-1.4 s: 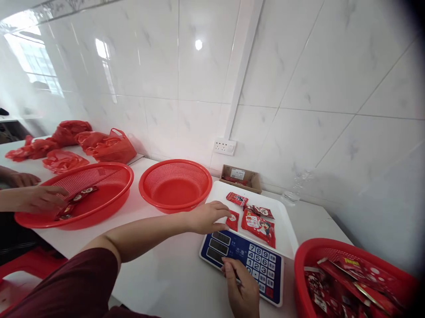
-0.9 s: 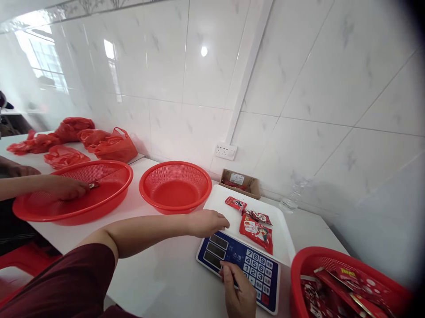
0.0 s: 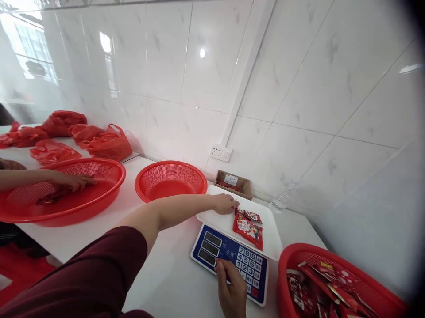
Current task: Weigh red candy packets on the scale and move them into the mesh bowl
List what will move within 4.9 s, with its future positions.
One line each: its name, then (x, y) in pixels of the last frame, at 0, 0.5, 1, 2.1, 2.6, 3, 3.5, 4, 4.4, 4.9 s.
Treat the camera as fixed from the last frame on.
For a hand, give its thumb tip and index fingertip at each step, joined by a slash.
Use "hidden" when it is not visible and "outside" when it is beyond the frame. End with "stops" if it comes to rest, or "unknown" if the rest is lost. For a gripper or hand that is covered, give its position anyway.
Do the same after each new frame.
small dark candy packet: (242, 213) (242, 213) (243, 211) (176, 188) stops
dark red packet with white label: (253, 217) (253, 217) (253, 217) (253, 217) (251, 214) (196, 180) (169, 191) stops
large red cartoon candy packet: (248, 229) (248, 229) (248, 229) (248, 229) (248, 229) (248, 229) (260, 233) (243, 240) (212, 260) (186, 195)
left hand: (232, 212)/(239, 206) (198, 185)/(199, 184) (244, 215)/(244, 209) (223, 202)/(226, 197) (242, 210)/(247, 212) (193, 177)/(194, 180) (263, 246)/(263, 224) (243, 254)/(255, 227) (216, 269)/(215, 237) (182, 193)/(178, 181)
right hand: (220, 264)/(214, 264) (221, 265)/(214, 264) (219, 264)/(213, 263) (218, 263)/(211, 265) (221, 261)/(215, 264) (213, 263)/(207, 267) (218, 262)/(212, 266) (240, 260)/(229, 252) (213, 266)/(207, 259) (209, 266)/(205, 263)

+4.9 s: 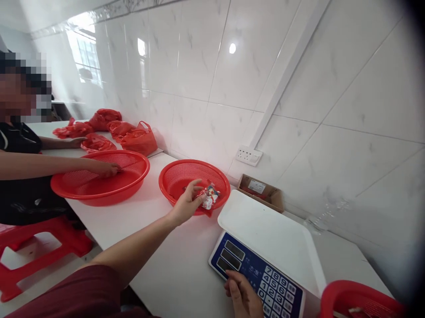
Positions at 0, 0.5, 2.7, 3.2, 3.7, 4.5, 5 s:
large red cartoon candy packet: (209, 196) (189, 196) stops
red packet with white mascot: hidden hidden outside outside outside (274, 289) (292, 265)
left hand: (206, 194)/(202, 182) (199, 209)/(196, 210) unknown
right hand: (231, 280)/(225, 273) (245, 292)/(235, 291) outside unknown

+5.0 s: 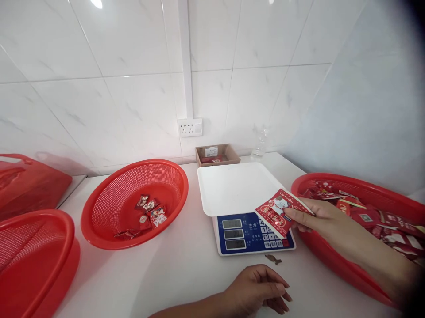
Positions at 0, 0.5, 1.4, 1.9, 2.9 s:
red packet with white mascot: (283, 211) (276, 232) (275, 267) (270, 278) (236, 195)
left hand: (288, 288)/(284, 287) (272, 272)/(276, 270) (267, 260)/(266, 269) (266, 259)/(270, 264) (269, 257)/(271, 270)
right hand: (283, 208)/(278, 219) (272, 226)/(277, 241) (268, 267)/(280, 290) (260, 280)/(266, 293) unknown

